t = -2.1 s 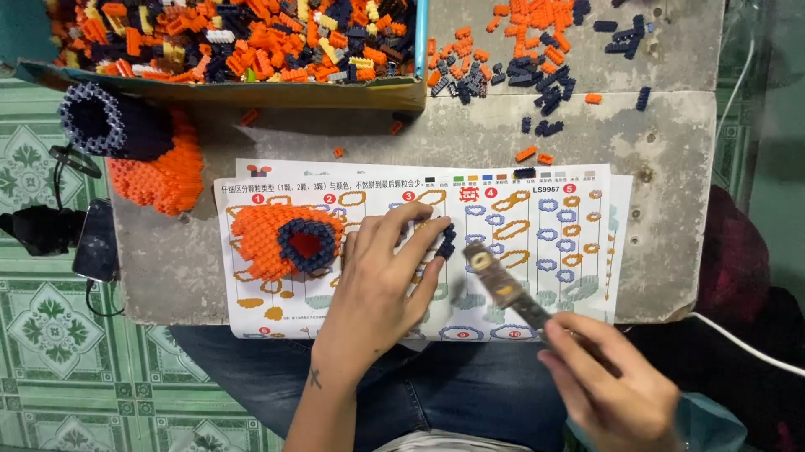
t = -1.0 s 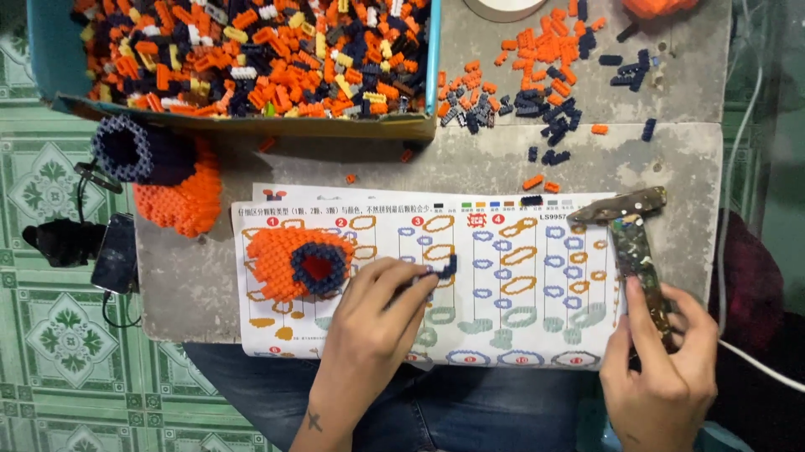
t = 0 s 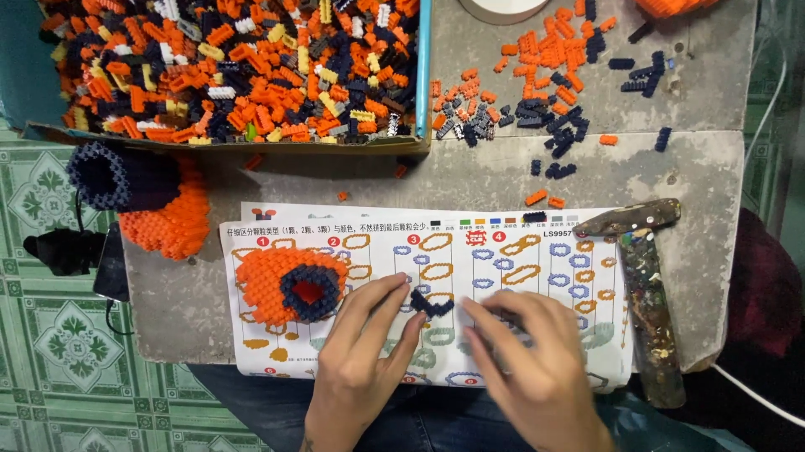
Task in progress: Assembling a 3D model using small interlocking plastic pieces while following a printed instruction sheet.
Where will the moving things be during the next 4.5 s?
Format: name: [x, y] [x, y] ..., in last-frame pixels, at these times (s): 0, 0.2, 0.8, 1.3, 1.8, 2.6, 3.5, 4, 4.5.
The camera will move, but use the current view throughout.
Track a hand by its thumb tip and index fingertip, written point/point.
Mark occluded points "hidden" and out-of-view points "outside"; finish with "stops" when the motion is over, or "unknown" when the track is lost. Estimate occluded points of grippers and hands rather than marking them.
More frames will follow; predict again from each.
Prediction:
small curved navy block assembly: [431, 306] [431, 306] [433, 329] [448, 340] [435, 336] [432, 322] stops
small navy plastic piece: [536, 167] [536, 167] [536, 167] [535, 169] [458, 283] [428, 304] [425, 306] hidden hidden
left hand: [420, 321]/[409, 286] [417, 324]/[404, 289] [423, 345]/[420, 317] [440, 357]/[440, 320] [427, 350]/[433, 321] [425, 341]/[426, 305] [426, 336]/[424, 298] [428, 331]/[429, 313] [423, 336]/[427, 316]
right hand: [470, 341]/[465, 302] [448, 329]/[443, 294] [561, 212]/[562, 178] [530, 179]/[537, 157] [468, 299]/[465, 282] [448, 313]/[437, 294] [444, 317]/[433, 300] [445, 326]/[431, 312] [444, 336]/[431, 322]

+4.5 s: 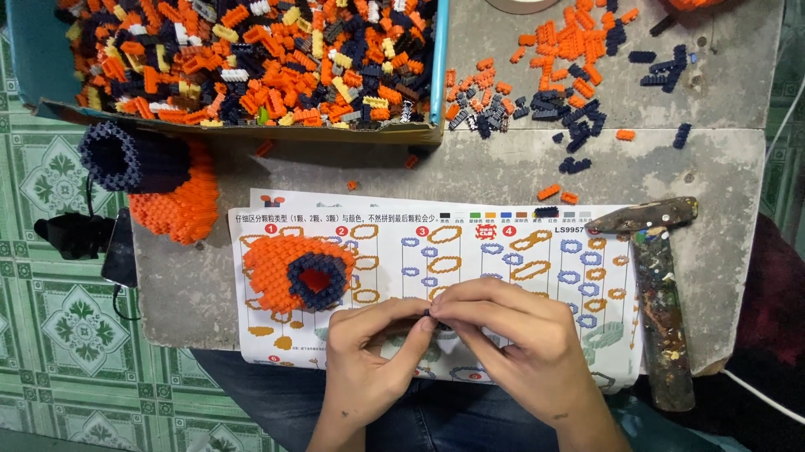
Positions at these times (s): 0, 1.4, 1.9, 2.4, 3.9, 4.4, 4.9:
small curved navy block assembly: [438, 319] [445, 322] [443, 318] [442, 318] [445, 304] [452, 310] [449, 304]
small navy plastic piece: hidden [484, 126] [487, 145] [450, 297] hidden hidden hidden
left hand: [429, 328]/[434, 309] [437, 335]/[442, 312] [436, 332]/[447, 308] [435, 326]/[440, 296] [432, 319]/[427, 290] [448, 325]/[444, 286] [454, 324]/[440, 277]
right hand: [451, 329]/[438, 314] [494, 139]/[491, 112] [500, 157]/[503, 143] [467, 311]/[458, 288] [466, 309]/[447, 283] [501, 283]/[492, 256] [524, 187]/[520, 157]

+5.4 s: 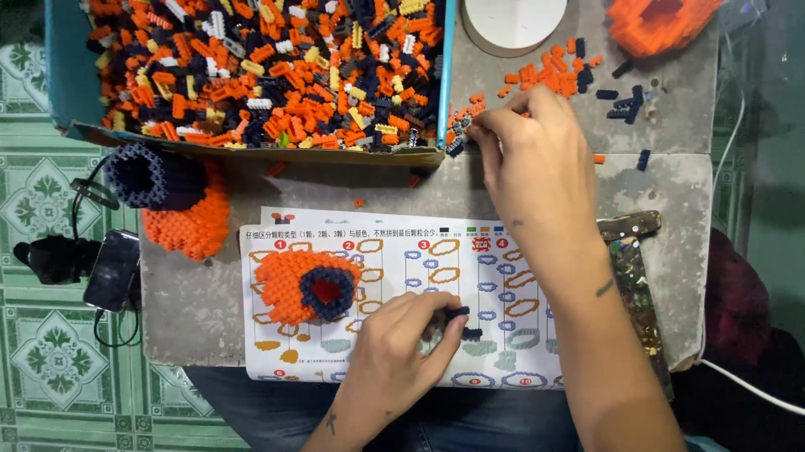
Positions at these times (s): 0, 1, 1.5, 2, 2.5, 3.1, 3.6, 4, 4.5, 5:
small curved navy block assembly: [459, 321] [463, 341] [455, 321] [443, 311] [442, 311] [443, 310] [442, 312] [450, 315] [448, 306] [461, 341]
left hand: [457, 325]/[455, 306] [450, 348]/[456, 321] [443, 332]/[441, 301] [445, 329]/[440, 295] [445, 329]/[439, 294] [445, 331]/[442, 297] [445, 330]/[442, 299] [447, 328]/[448, 304] [444, 326]/[452, 297] [463, 329]/[462, 313]
right hand: [481, 127]/[480, 125] [481, 139]/[481, 126] [483, 319]/[486, 294] [457, 328]/[461, 306] [455, 329]/[457, 308] [453, 326]/[456, 309] [453, 329]/[456, 313] [459, 333]/[461, 319] [457, 325]/[456, 309] [513, 291]/[517, 254]

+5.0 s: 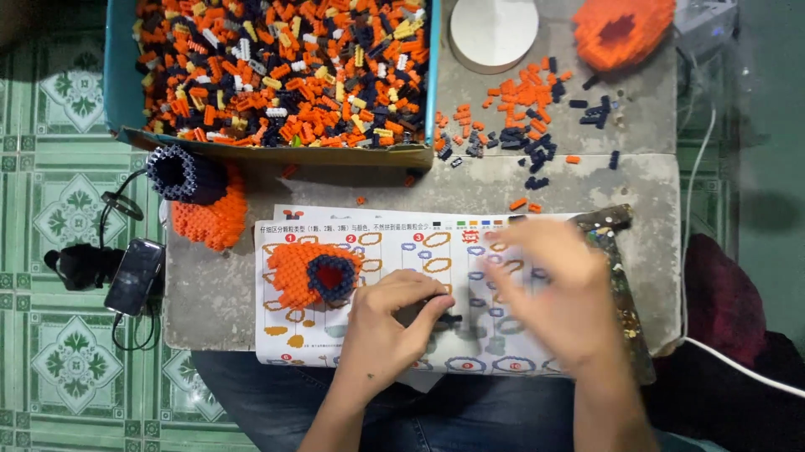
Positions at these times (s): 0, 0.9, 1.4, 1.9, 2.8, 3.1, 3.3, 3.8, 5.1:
small curved navy block assembly: [445, 319] [434, 305] stops
desk lamp with round pink head and white base: [493, 30] [516, 46] [475, 35] [547, 48] [469, 102] [475, 100] [471, 114] [465, 223] [518, 106]
right hand: [488, 268]/[489, 234] [482, 56]/[505, 9] [464, 63]/[491, 36] [491, 54]/[502, 30] [481, 60]/[492, 11] [486, 58]/[494, 5] [490, 51]/outside [475, 66]/[492, 1] [474, 103]/[472, 67]

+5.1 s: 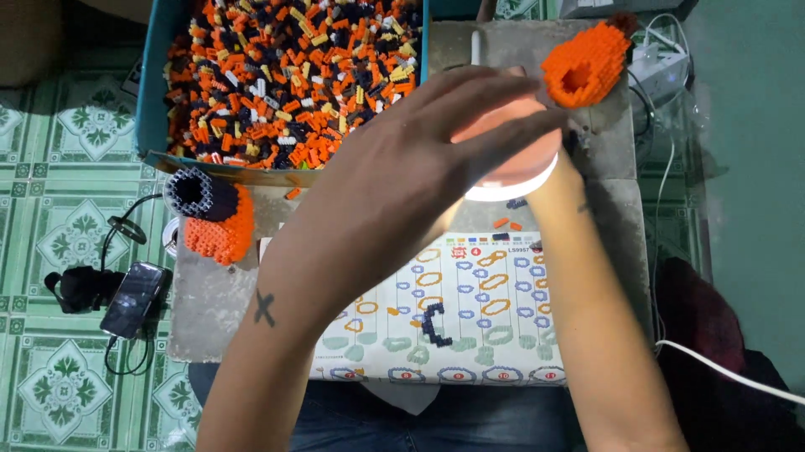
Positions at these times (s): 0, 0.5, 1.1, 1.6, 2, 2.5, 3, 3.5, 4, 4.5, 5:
desk lamp with round pink head and white base: [506, 148] [528, 90] [460, 189] [490, 158] [460, 175] [449, 186] [457, 181] [463, 170] stops
small navy plastic piece: hidden hidden hidden hidden hidden hidden hidden hidden hidden [460, 286] [444, 304]
left hand: [443, 152]/[563, 111] [481, 99]/[577, 64] [422, 185]/[522, 139] [451, 146]/[525, 113] [417, 165]/[510, 138] [396, 207]/[466, 140] [403, 248]/[420, 166] [436, 344]/[436, 319] [442, 338]/[431, 297] [435, 317]/[421, 287] [427, 319]/[423, 288]
right hand: [466, 146]/[463, 116] [480, 128]/[476, 102] [486, 123]/[479, 112] [485, 108]/[475, 100] [487, 120]/[477, 108] [476, 131]/[470, 109] [488, 135]/[481, 99] [475, 193]/[480, 156] [477, 242]/[479, 228] [463, 303]/[461, 276] [454, 316]/[447, 297]

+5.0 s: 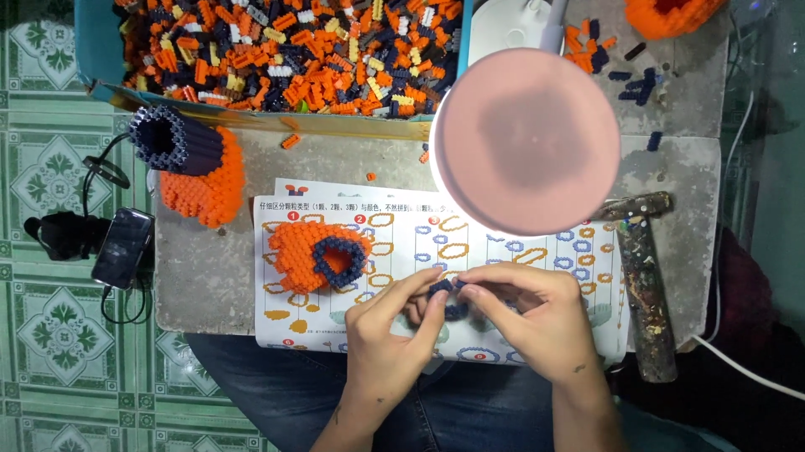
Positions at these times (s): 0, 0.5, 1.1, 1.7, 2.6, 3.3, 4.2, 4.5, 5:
small curved navy block assembly: [449, 298] [450, 297] [450, 298] [444, 303] [441, 308] [436, 309] [438, 299] stops
left hand: [440, 304]/[437, 268] [445, 303]/[446, 275] [448, 307]/[448, 280] [448, 315]/[451, 296] [446, 309]/[445, 292] [440, 309]/[441, 292] [435, 304]/[436, 279] stops
right hand: [471, 299]/[464, 277] [466, 299]/[462, 280] [464, 304]/[463, 287] [463, 314]/[463, 299] [488, 209]/[496, 195] [472, 213]/[475, 194] [461, 300]/[453, 276] [457, 303]/[448, 278] [453, 302]/[449, 281]

